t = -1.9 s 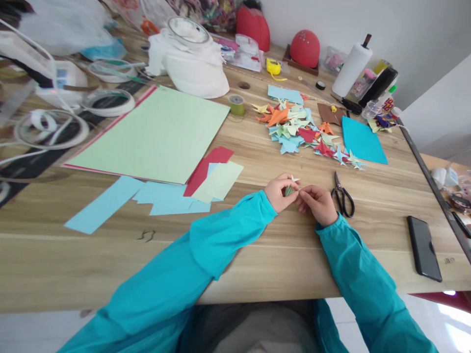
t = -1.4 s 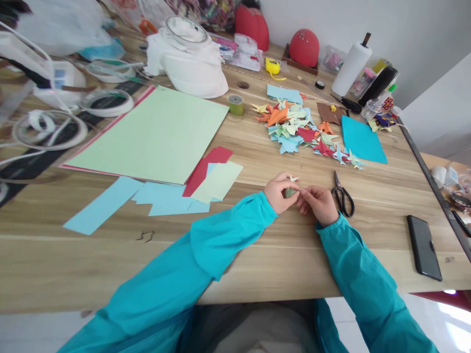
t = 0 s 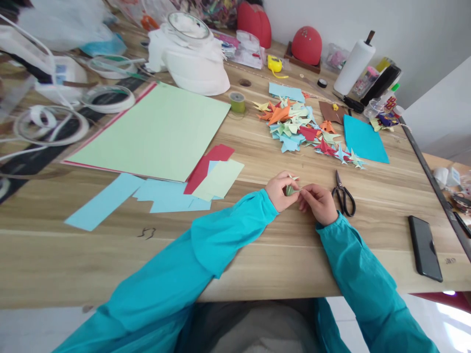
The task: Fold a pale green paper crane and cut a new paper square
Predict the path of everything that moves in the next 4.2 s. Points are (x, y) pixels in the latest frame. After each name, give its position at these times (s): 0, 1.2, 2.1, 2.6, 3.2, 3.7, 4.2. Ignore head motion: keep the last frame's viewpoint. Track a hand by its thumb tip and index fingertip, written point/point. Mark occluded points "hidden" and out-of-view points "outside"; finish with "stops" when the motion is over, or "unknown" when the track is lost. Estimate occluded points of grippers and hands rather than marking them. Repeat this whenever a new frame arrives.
left hand: (300, 193)/(299, 192) (300, 193)/(299, 193) (301, 193)/(300, 193) (303, 195)/(302, 193) (300, 192)/(301, 191) (299, 188)/(298, 186) (303, 191)/(301, 180)

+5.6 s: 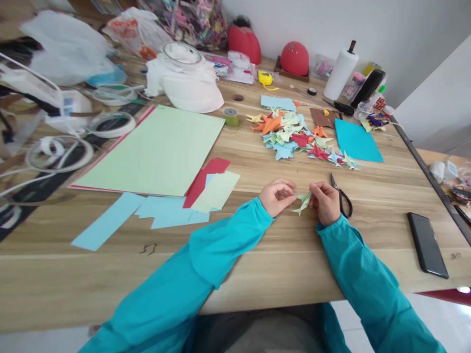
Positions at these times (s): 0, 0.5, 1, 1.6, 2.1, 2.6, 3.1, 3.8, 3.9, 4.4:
pale green paper crane: (304, 201) (306, 201) (299, 207) (295, 206) (295, 203) (289, 194) (289, 194) stops
left hand: (299, 198)/(293, 198) (295, 194)/(290, 197) (303, 205)/(301, 196) (300, 211)/(305, 205) (301, 208)/(304, 202) (299, 198)/(297, 191) (299, 200)/(297, 193) (299, 201)/(296, 199) (300, 203)/(296, 201) (298, 198)/(296, 196)
right hand: (311, 184)/(311, 191) (313, 183)/(315, 191) (304, 189)/(304, 195) (303, 190)/(301, 195) (305, 187)/(303, 189) (297, 199)/(295, 196) (297, 199)/(294, 197) (297, 201)/(298, 202) (298, 200)/(298, 202) (299, 197)/(298, 198)

